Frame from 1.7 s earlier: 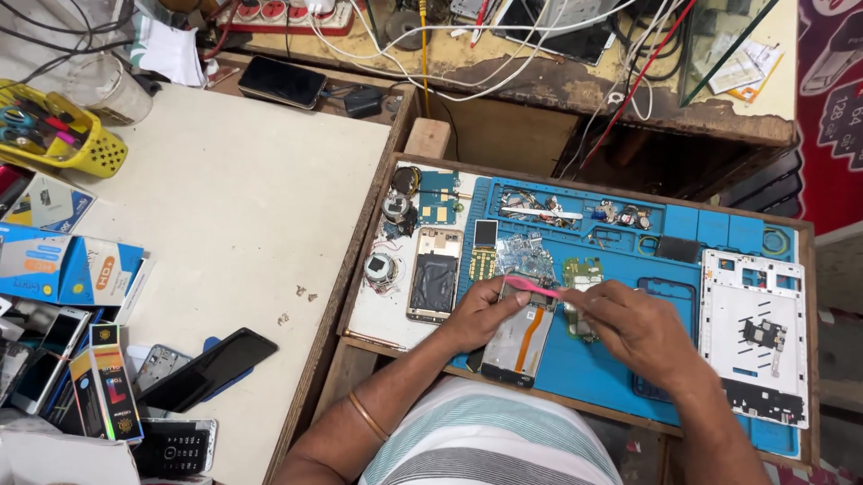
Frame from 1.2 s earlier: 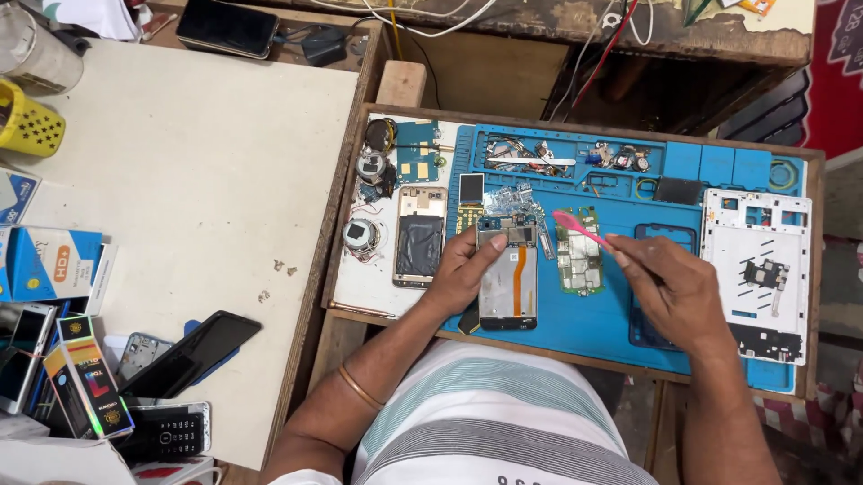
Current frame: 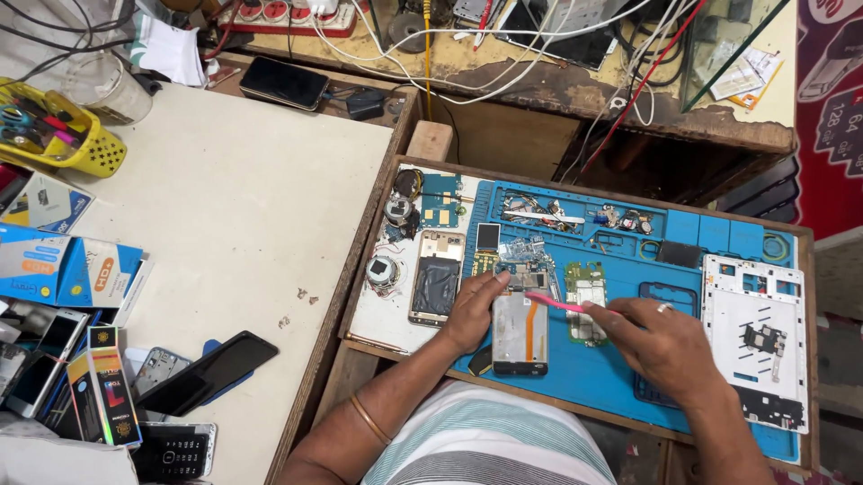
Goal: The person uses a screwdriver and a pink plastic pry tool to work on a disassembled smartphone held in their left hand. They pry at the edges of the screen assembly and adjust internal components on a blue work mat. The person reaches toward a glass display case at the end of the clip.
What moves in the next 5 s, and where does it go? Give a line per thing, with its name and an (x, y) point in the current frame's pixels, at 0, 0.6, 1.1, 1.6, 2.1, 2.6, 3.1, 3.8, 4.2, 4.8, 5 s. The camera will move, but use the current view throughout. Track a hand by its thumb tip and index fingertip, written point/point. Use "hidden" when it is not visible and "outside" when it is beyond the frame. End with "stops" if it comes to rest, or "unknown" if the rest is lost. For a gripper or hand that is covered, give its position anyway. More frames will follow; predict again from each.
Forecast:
disassembled smartphone with orange flex cable: (520, 321) (523, 296) (541, 293) (539, 293) (527, 297) (533, 307) (536, 303) (528, 307) stops
pink toothbrush: (572, 309) (578, 304) (613, 298) (609, 311) (580, 322) (557, 324) (574, 322) (573, 318) (574, 316) (576, 313) (584, 309)
left hand: (505, 275)/(517, 296) (493, 263)/(516, 268) (507, 268)/(520, 278) (507, 278)/(519, 262) (518, 280)/(512, 260) (544, 282)/(542, 274) (548, 276)/(548, 269) (517, 270)/(530, 275) stops
right hand: (609, 329)/(588, 309) (551, 335)/(555, 302) (575, 319)/(574, 300) (563, 333)/(572, 308) (545, 347)/(554, 320) (540, 355)/(547, 319) (547, 348)/(551, 311) (554, 343)/(550, 312) (562, 336)/(550, 313) (575, 328)/(553, 310) (589, 321)/(557, 308)

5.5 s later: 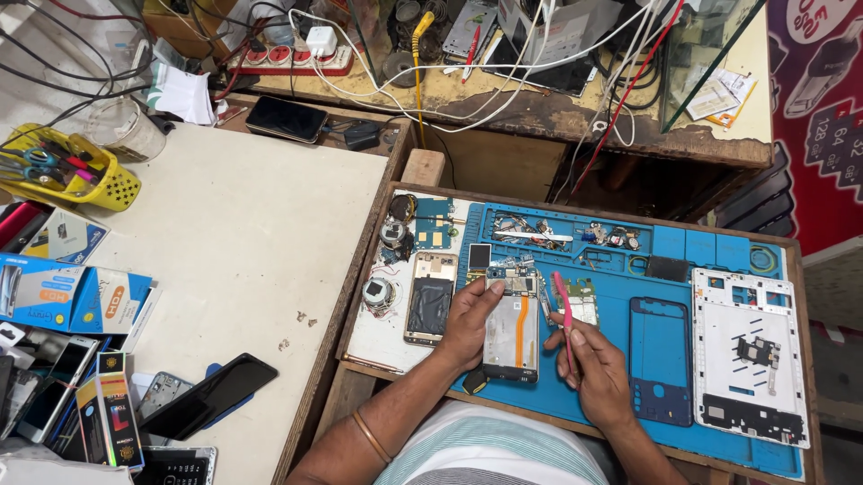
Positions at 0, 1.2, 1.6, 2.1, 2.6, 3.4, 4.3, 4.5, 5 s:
disassembled smartphone with orange flex cable: (511, 329) (511, 330) (512, 331) (521, 342) (521, 347) (511, 311) (558, 309) (560, 309) (555, 298)
pink toothbrush: (568, 321) (560, 312) (560, 311) (568, 313) (561, 312) (588, 289) (657, 288) (659, 287) (652, 289)
left hand: (500, 285)/(514, 289) (502, 287)/(516, 288) (504, 286)/(518, 290) (519, 303)/(526, 306) (519, 316)/(530, 307) (492, 282)/(502, 274) (523, 310)/(526, 302) (524, 312)/(530, 304) (516, 301)/(519, 297)
right hand: (577, 334)/(554, 316) (568, 340)/(563, 314) (566, 341)/(566, 318) (585, 337)/(585, 318) (589, 333)/(585, 320) (592, 316)/(595, 292) (619, 305)/(616, 290) (621, 303)/(617, 291) (614, 306)/(611, 302)

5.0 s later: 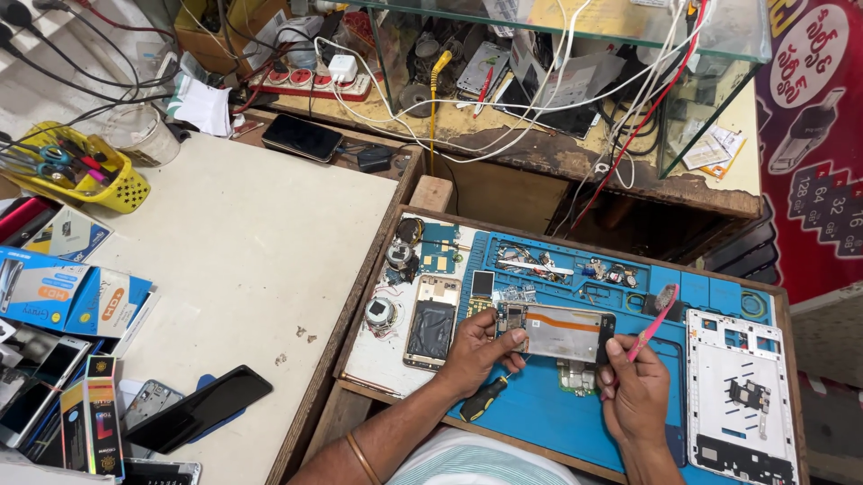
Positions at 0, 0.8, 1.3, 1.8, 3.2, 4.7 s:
disassembled smartphone with orange flex cable: (556, 333) (555, 332) (554, 332) (551, 332) (535, 329) (512, 364)
pink toothbrush: (650, 330) (645, 333) (641, 335) (638, 333) (601, 339) (578, 334)
left hand: (518, 333)/(521, 330) (517, 330)/(518, 329) (516, 328)/(517, 326) (512, 327)/(514, 324) (501, 314)/(503, 315) (507, 320)/(518, 322)
right hand: (613, 345)/(610, 341) (607, 350)/(602, 341) (605, 350)/(598, 344) (598, 353)/(598, 354) (570, 369)/(568, 362) (589, 362)/(584, 334)

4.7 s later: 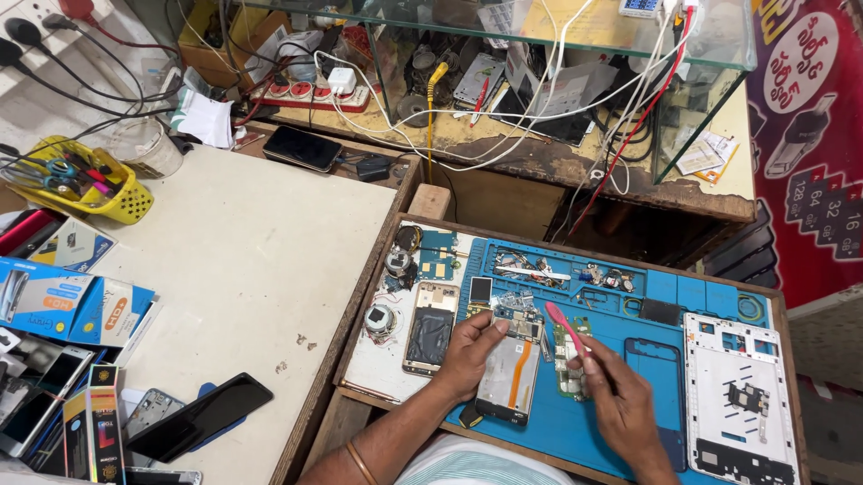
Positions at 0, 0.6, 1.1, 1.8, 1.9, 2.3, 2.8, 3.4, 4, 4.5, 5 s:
disassembled smartphone with orange flex cable: (510, 369) (520, 387) (521, 389) (516, 368) (517, 368) (521, 376) (524, 354) (528, 371) (528, 356) (524, 334) (557, 350)
pink toothbrush: (574, 338) (547, 347) (560, 353) (577, 342) (579, 343) (547, 344) (584, 344) (554, 361) (575, 348) (584, 355) (649, 332)
left hand: (504, 325)/(516, 327) (520, 347)/(531, 345) (525, 350)/(530, 355) (511, 333)/(521, 335) (510, 335)/(520, 331) (518, 344)/(527, 335) (500, 329)/(507, 328) (509, 335)/(511, 340) (501, 323)/(506, 327) (487, 311)/(495, 311) (522, 349)/(530, 342)
right hand: (586, 366)/(581, 338) (574, 374)/(562, 348) (588, 375)/(577, 353) (601, 365)/(593, 342) (602, 366)/(597, 346) (572, 365)/(567, 344) (602, 360)/(600, 342) (582, 378)/(575, 362) (595, 364)/(595, 349) (568, 375)/(567, 350) (614, 354)/(607, 341)

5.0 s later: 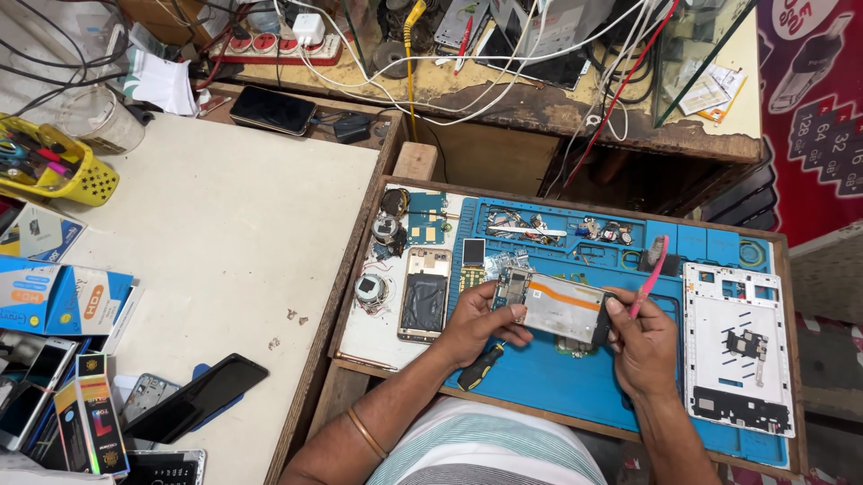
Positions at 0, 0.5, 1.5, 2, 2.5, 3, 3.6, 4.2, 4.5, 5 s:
disassembled smartphone with orange flex cable: (554, 306) (509, 263) (521, 274) (523, 274) (532, 314) (507, 318) (501, 313) (509, 322) (508, 324) (517, 333)
pink toothbrush: (649, 282) (607, 277) (582, 277) (617, 265) (609, 307) (570, 319) (556, 314) (580, 295) (571, 298) (555, 304)
left hand: (518, 307)/(526, 299) (478, 274)/(492, 275) (497, 285)/(513, 288) (489, 281)/(505, 282) (511, 294)/(519, 298) (498, 286)/(507, 290) (496, 278)/(501, 272) (508, 290)/(515, 282) (508, 295)/(517, 286) (521, 305)/(528, 299)
right hand: (613, 306)/(605, 294) (613, 306)/(604, 283) (597, 305)/(594, 281) (621, 298)/(623, 271) (577, 331)/(572, 309) (535, 360)/(533, 317) (539, 348)/(537, 314) (599, 311)/(597, 291) (596, 318)/(594, 302) (581, 321)/(577, 306)

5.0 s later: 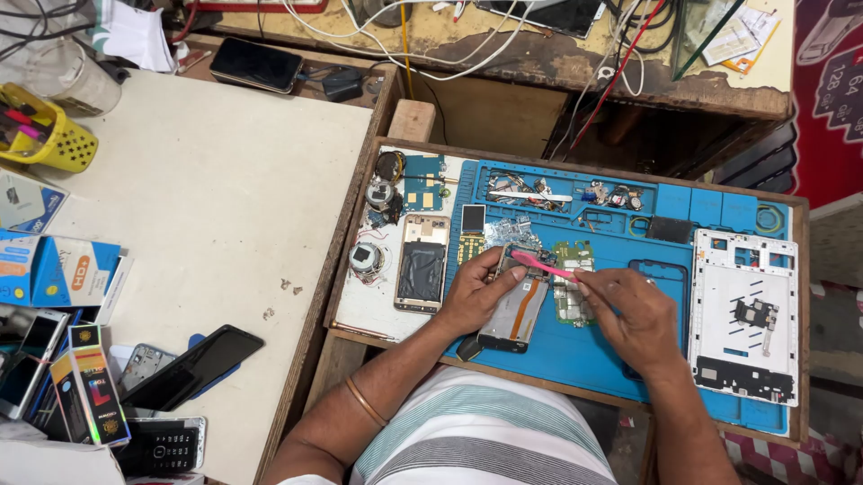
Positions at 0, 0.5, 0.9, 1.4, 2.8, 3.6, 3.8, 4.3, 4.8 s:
disassembled smartphone with orange flex cable: (516, 302) (508, 278) (518, 276) (528, 277) (545, 271) (538, 285) (537, 285) (534, 299) (542, 316)
pink toothbrush: (557, 272) (584, 259) (571, 277) (576, 280) (603, 273) (573, 289) (575, 286) (572, 281) (576, 278)
left hand: (521, 272)/(528, 267) (497, 250)/(504, 239) (498, 250)/(503, 238) (501, 253)/(502, 243) (489, 241)/(505, 230) (496, 247)/(511, 242) (504, 249)/(514, 251) (510, 258)/(514, 267) (525, 279)/(530, 286)
right hand: (583, 289)/(580, 274) (605, 277)/(606, 261) (568, 302)/(570, 274) (564, 299)/(559, 281) (577, 294)/(574, 273) (560, 319)/(554, 286) (559, 316)/(554, 286) (564, 304)/(555, 292) (566, 296)/(556, 297)

